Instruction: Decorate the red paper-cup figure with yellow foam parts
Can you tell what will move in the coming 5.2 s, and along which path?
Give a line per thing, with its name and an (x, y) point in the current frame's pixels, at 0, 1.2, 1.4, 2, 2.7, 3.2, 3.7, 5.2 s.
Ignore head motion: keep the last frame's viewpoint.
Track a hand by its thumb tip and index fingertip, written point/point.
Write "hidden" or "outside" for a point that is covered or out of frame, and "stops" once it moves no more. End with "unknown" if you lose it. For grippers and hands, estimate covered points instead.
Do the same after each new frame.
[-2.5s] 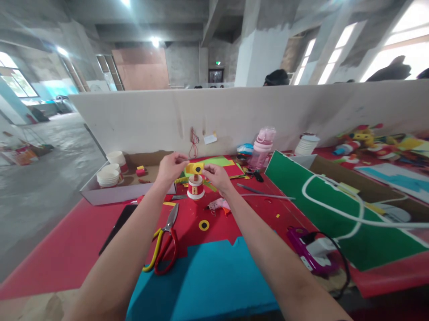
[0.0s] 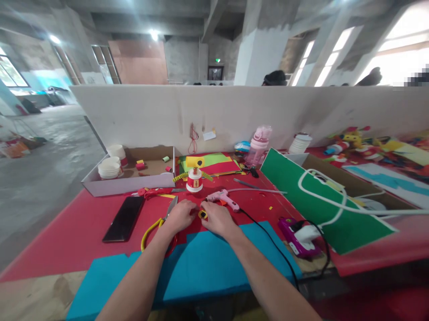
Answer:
yellow foam eye disc with black center: (202, 214) (203, 206) (202, 204) (202, 203) (196, 200) stops
left hand: (191, 213)/(199, 213) (198, 209)/(201, 211) (199, 203)/(199, 207) (197, 203)/(200, 204) (191, 201)/(194, 201) (187, 199)/(192, 201) stops
right hand: (205, 218)/(203, 211) (214, 207)/(206, 201) (206, 203)/(205, 199) (214, 197)/(214, 195) (228, 205)/(228, 198) (223, 197)/(223, 198) (222, 197)/(220, 204) (221, 198)/(223, 205)

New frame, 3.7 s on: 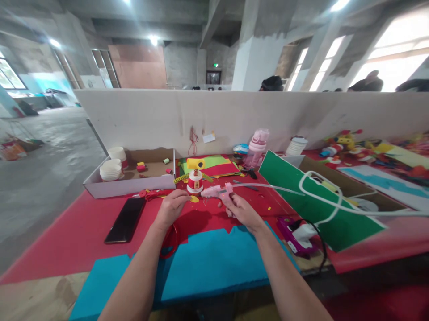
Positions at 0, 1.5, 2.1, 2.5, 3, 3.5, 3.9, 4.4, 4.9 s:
yellow foam eye disc with black center: (194, 199) (195, 200) (190, 193) (189, 165) stops
pink hot glue gun: (220, 192) (219, 194) (225, 200) (218, 201) stops
left hand: (187, 199)/(193, 200) (188, 200)/(194, 200) (187, 195)/(189, 194) (188, 166)/(185, 168) (188, 165)/(185, 166) (190, 166)/(187, 167) (188, 165)/(185, 166) (187, 166)/(184, 166) (193, 170)/(186, 169)
right hand: (223, 197)/(221, 204) (222, 199)/(223, 205) (226, 204)/(233, 208) (204, 164)/(204, 166) (205, 160)/(207, 164) (202, 161)/(203, 166) stops

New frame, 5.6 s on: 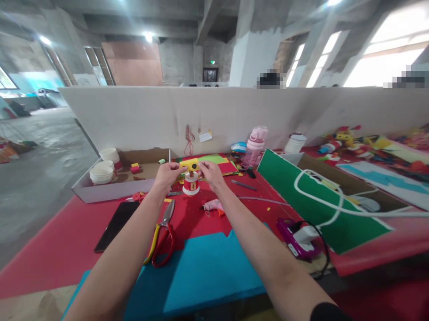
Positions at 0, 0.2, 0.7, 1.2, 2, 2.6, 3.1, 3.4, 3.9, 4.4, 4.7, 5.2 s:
left hand: (190, 168)/(183, 171) (190, 167)/(183, 171) (186, 165)/(183, 166) (187, 199)/(185, 209) (172, 173)/(174, 174) (189, 176)/(185, 172) unknown
right hand: (196, 162)/(197, 167) (196, 161)/(197, 166) (199, 159)/(199, 164) (186, 208)/(188, 219) (207, 173)/(206, 173) (194, 171)/(191, 166) (199, 171)/(192, 169) (199, 170)/(192, 169) (194, 172)/(196, 164) (190, 174)/(188, 172) stops

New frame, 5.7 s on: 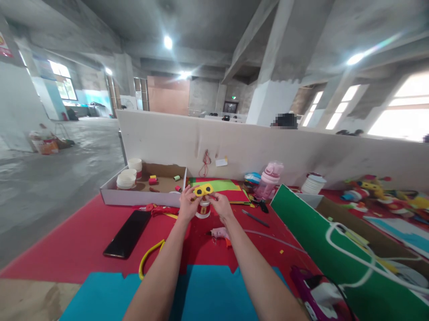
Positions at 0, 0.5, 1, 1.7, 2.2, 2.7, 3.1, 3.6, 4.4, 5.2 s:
left hand: (201, 195)/(203, 197) (199, 193)/(200, 188) (191, 197)/(196, 187) (198, 190)/(199, 194) (199, 188)/(199, 189) (198, 188)/(199, 188) (196, 187)/(196, 186) (189, 191)/(192, 189) (191, 193)/(193, 187) (201, 194)/(204, 192)
right hand: (205, 196)/(204, 194) (205, 199)/(205, 193) (213, 199)/(214, 193) (213, 187)/(212, 189) (212, 188)/(210, 191) (213, 187)/(211, 190) (216, 185)/(214, 187) (224, 205)/(216, 208) (215, 191)/(215, 186) (212, 193)/(214, 186)

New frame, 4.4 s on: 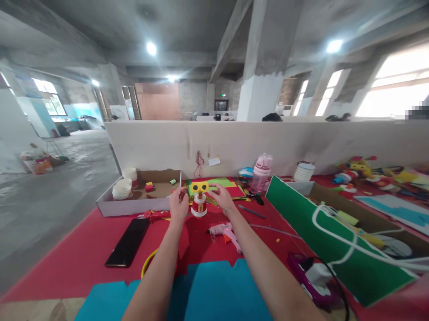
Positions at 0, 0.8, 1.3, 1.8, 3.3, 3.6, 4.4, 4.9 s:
left hand: (185, 196)/(186, 189) (195, 195)/(197, 193) (194, 197)/(196, 196) (196, 198)/(197, 198) (196, 199)/(197, 198) (196, 199)/(197, 198) (193, 197)/(194, 193) (191, 196)/(192, 191)
right hand: (207, 191)/(207, 186) (205, 194)/(206, 186) (201, 196)/(199, 193) (200, 196)/(199, 193) (203, 196)/(202, 194) (202, 196)/(202, 194) (206, 196)/(209, 191) (209, 192)/(208, 187)

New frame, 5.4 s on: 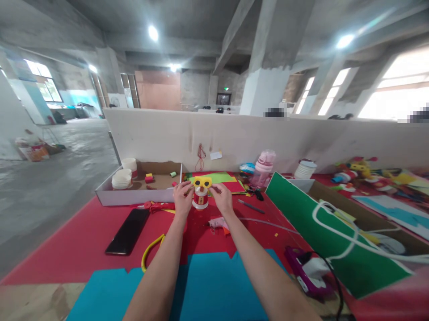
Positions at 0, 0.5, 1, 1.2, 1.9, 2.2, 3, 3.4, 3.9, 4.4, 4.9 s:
yellow-green folded foam strip: hidden hidden hidden hidden hidden hidden (181, 191) (200, 223) (203, 227) (202, 226) (201, 223)
left hand: (193, 187)/(195, 185) (187, 188)/(190, 183) (176, 173)/(179, 170) (181, 172)/(184, 172) (189, 172)/(192, 172) (190, 181)/(191, 180) (181, 194)/(180, 187) (203, 226)/(204, 224) (203, 231)/(204, 230) (203, 229)/(201, 227) (202, 226)/(201, 221)
right hand: (210, 187)/(209, 186) (220, 190)/(221, 187) (203, 216)/(199, 226) (198, 220)/(196, 230) (195, 223)/(197, 235) (189, 237)/(191, 245) (179, 251)/(186, 257) (205, 224)/(203, 230) (202, 227)/(205, 233) (205, 224)/(204, 227) (206, 224)/(204, 219)

